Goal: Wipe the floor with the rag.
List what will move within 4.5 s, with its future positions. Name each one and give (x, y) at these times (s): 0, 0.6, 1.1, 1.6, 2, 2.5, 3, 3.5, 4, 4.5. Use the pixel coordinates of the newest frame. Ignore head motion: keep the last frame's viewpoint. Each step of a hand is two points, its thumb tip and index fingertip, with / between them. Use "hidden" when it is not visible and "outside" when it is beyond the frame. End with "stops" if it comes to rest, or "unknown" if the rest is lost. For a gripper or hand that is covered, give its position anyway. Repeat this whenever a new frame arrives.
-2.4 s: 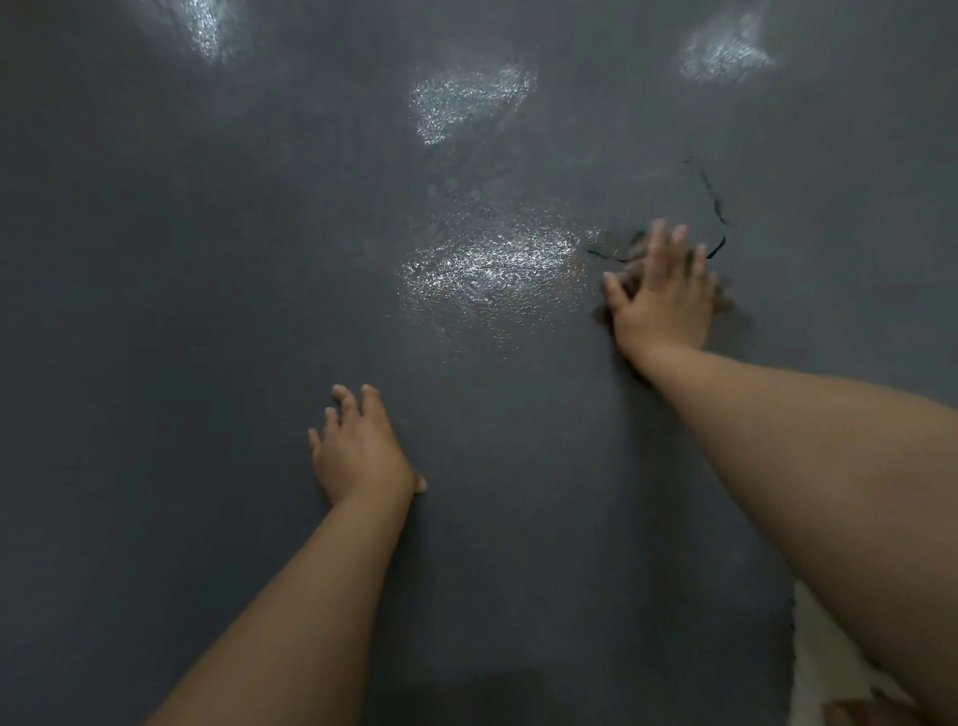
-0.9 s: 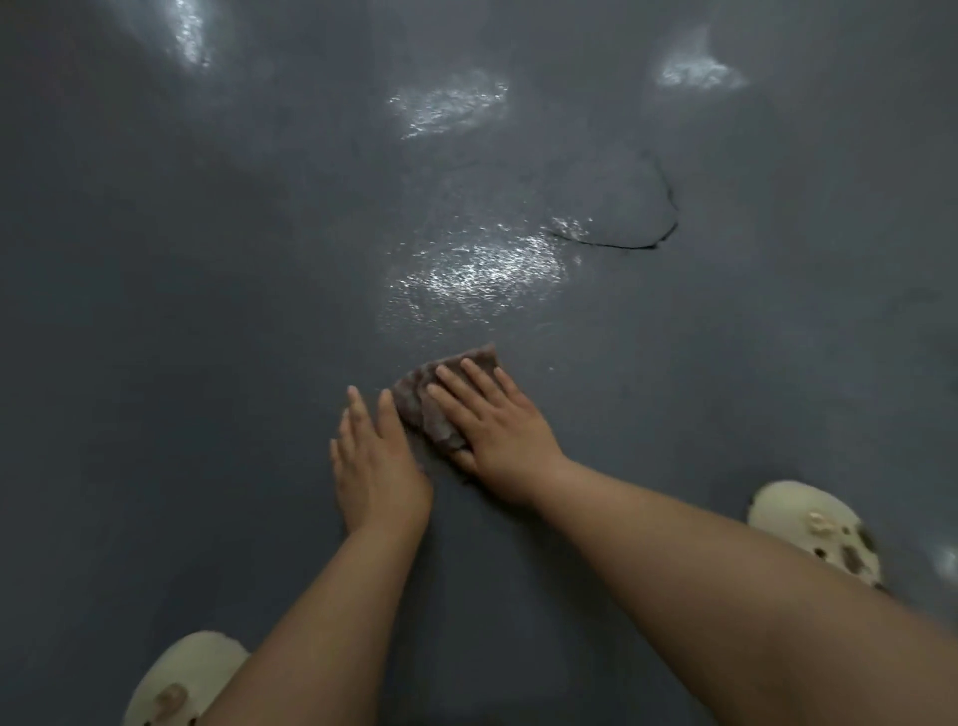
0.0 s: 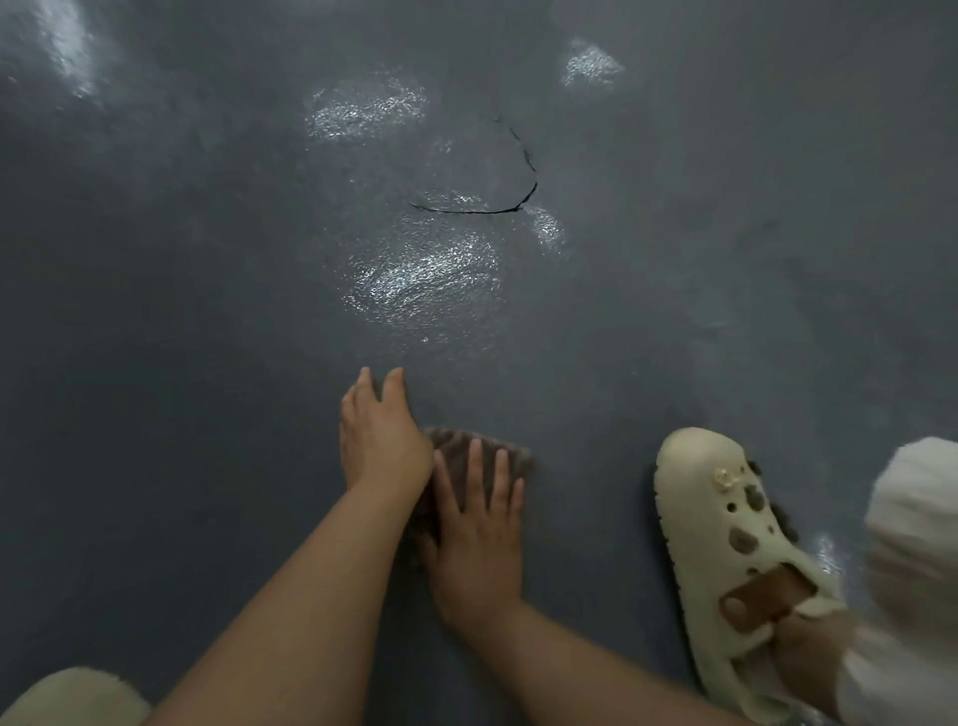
brown striped rag: (469, 482) (509, 241) (675, 294) (638, 257) (676, 193) (715, 353) (678, 294) (824, 299) (871, 340) (815, 258)
left hand: (398, 419)/(388, 360) (541, 415)/(497, 335) (564, 452)/(547, 347) (548, 431)/(544, 348) (555, 449)/(541, 349) (557, 453)/(543, 354) stops
right hand: (417, 529)/(441, 444) (482, 262)/(494, 204) (637, 312)/(673, 290) (581, 261)/(629, 224) (646, 204)/(675, 170) (669, 352)/(711, 344) (628, 303)/(672, 272) (793, 297)/(839, 288) (837, 321)/(889, 331) (776, 251)/(816, 236)

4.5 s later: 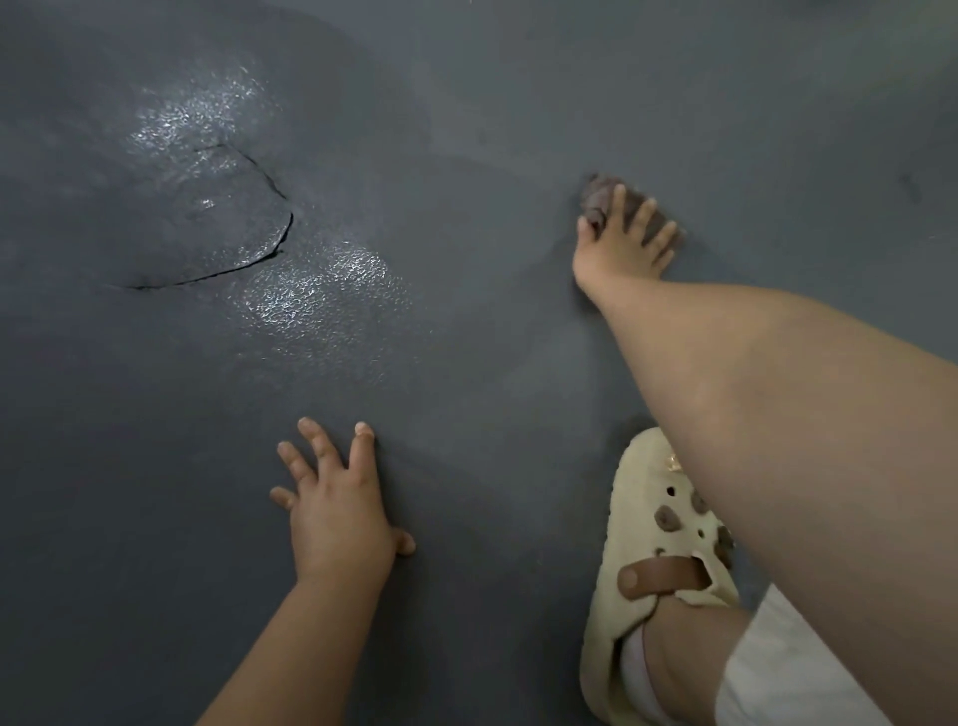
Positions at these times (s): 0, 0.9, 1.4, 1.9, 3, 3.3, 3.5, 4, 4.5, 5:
brown striped rag: (624, 219) (473, 371) (515, 500) (354, 419) (517, 606) (571, 722) outside outside (515, 595) (515, 581)
left hand: (412, 526)/(353, 412) (375, 579)/(309, 483) outside/(234, 679) outside/(232, 703) outside outside outside outside outside/(424, 647) (510, 719)/(423, 627)
right hand: (584, 221)/(621, 193) (464, 410)/(465, 352) (469, 537)/(499, 483) (321, 456)/(320, 386) (480, 713)/(452, 617) outside outside outside (529, 609)/(524, 540) (447, 632)/(477, 524)

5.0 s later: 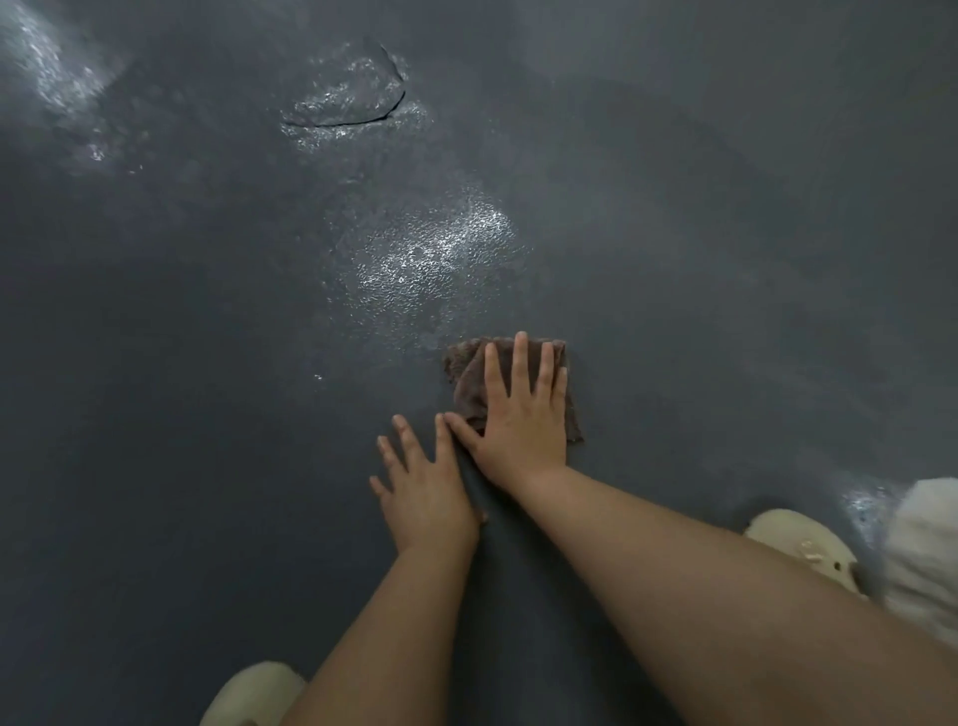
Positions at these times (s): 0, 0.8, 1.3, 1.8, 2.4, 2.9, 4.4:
brown striped rag: (512, 388) (410, 376) (512, 400) (528, 416) (557, 436) (555, 422) (793, 343)
left hand: (483, 499)/(431, 404) (466, 484)/(357, 436) (456, 414)/(428, 363) (507, 407)/(492, 400) (489, 507)/(502, 488) (508, 518)/(471, 422) (556, 498)/(517, 389)
right hand: (448, 405)/(492, 338) (371, 416)/(360, 359) (512, 393)/(516, 379) (558, 371)/(543, 368) (636, 520)/(608, 498) (481, 457)/(491, 390) (747, 306)/(802, 301)

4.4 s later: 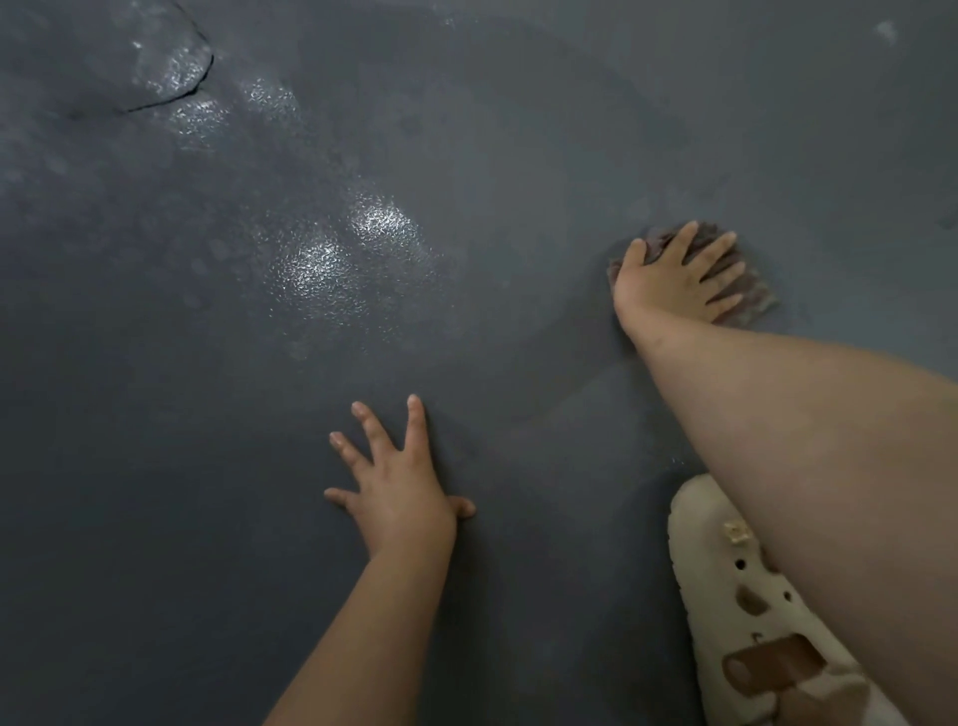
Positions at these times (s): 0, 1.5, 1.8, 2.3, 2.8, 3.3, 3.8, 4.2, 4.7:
brown striped rag: (693, 275) (469, 595) (442, 558) (204, 594) (286, 360) (140, 380) (102, 695) outside outside
left hand: (469, 493)/(406, 385) (349, 669)/(297, 568) outside/(214, 654) outside/(81, 702) outside/(86, 696) (263, 723)/(93, 692) outside outside outside
right hand: (641, 245)/(696, 229) (410, 659)/(429, 566) (378, 580)/(398, 505) (150, 685)/(133, 605) (238, 380)/(254, 319) (74, 418)/(65, 352) outside/(37, 716) outside outside/(138, 699)

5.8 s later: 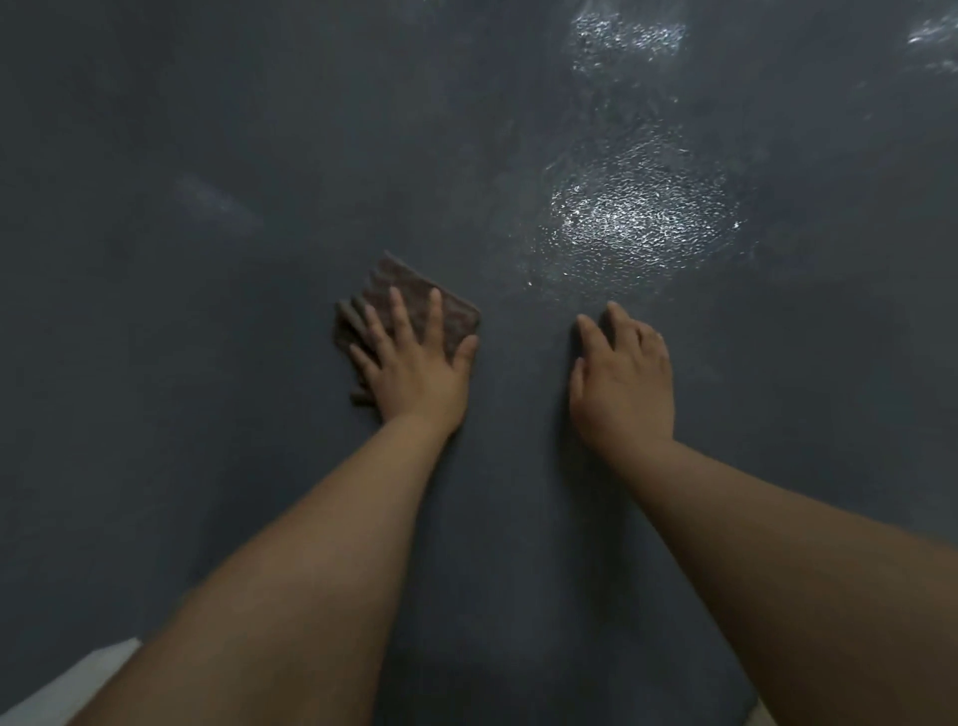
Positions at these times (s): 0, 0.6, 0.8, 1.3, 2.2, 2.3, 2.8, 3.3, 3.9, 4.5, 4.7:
brown striped rag: (406, 325) (308, 333) (342, 417) (282, 305) (203, 428) (161, 463) (358, 514) (176, 601) (246, 530) (482, 622) (487, 615)
left hand: (471, 335)/(428, 287) (362, 322)/(327, 283) (405, 415)/(380, 382) (335, 296)/(305, 257) (261, 407)/(219, 372) (204, 431)/(156, 416) (409, 536)/(390, 488) (228, 557)/(176, 551) (304, 533)/(269, 488) (483, 647)/(499, 590) (378, 578)/(391, 519)
right hand: (582, 357)/(587, 315) (455, 358)/(455, 303) (432, 375)/(432, 324) (375, 374)/(380, 322) (350, 442)/(349, 385) (351, 450)/(346, 390) (411, 465)/(420, 402) (434, 528)/(450, 465) (477, 538)/(480, 488) (516, 584)/(520, 535) (431, 685)/(445, 599)

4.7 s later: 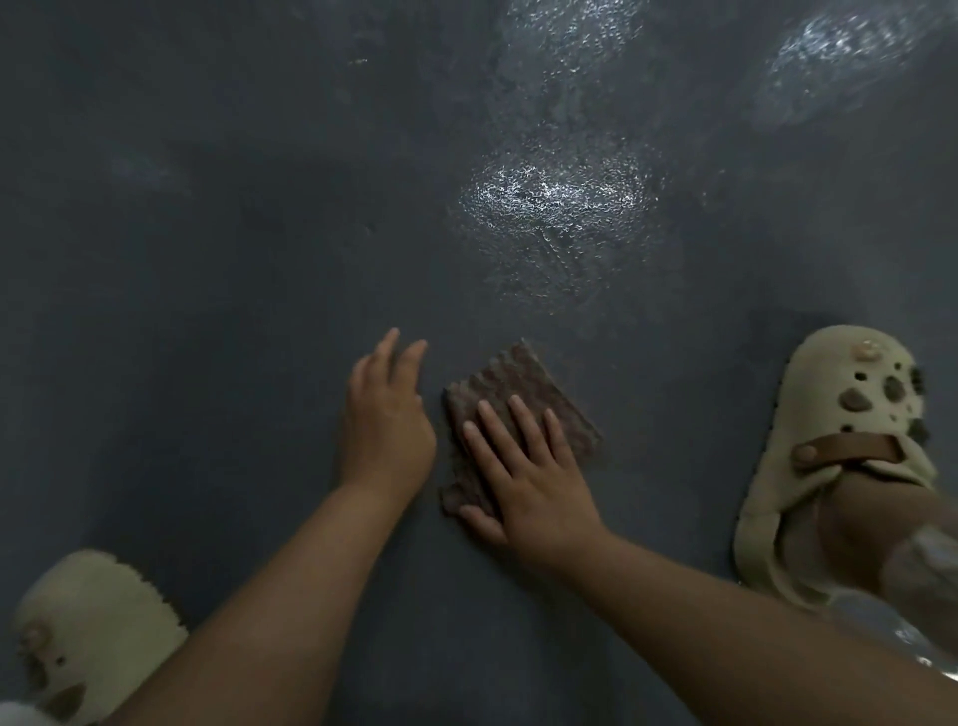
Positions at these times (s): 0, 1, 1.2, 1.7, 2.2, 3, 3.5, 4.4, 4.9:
brown striped rag: (513, 431) (455, 293) (527, 252) (589, 355) (623, 260) (503, 410) (518, 416) (422, 565) (398, 534)
left hand: (405, 401)/(412, 347) (476, 472)/(415, 364) (475, 472)/(414, 362) (474, 474)/(414, 362) (473, 472)/(411, 360) (473, 471)/(414, 363) (462, 389)/(452, 389) (292, 586)/(286, 560) (333, 594)/(343, 537)
right hand: (463, 500)/(471, 423) (403, 348)/(396, 297) (491, 297)/(485, 258) (530, 389)/(539, 343) (582, 286)/(583, 245) (514, 402)/(524, 374) (521, 346)/(526, 335) (484, 421)/(464, 386) (511, 524)/(452, 489)

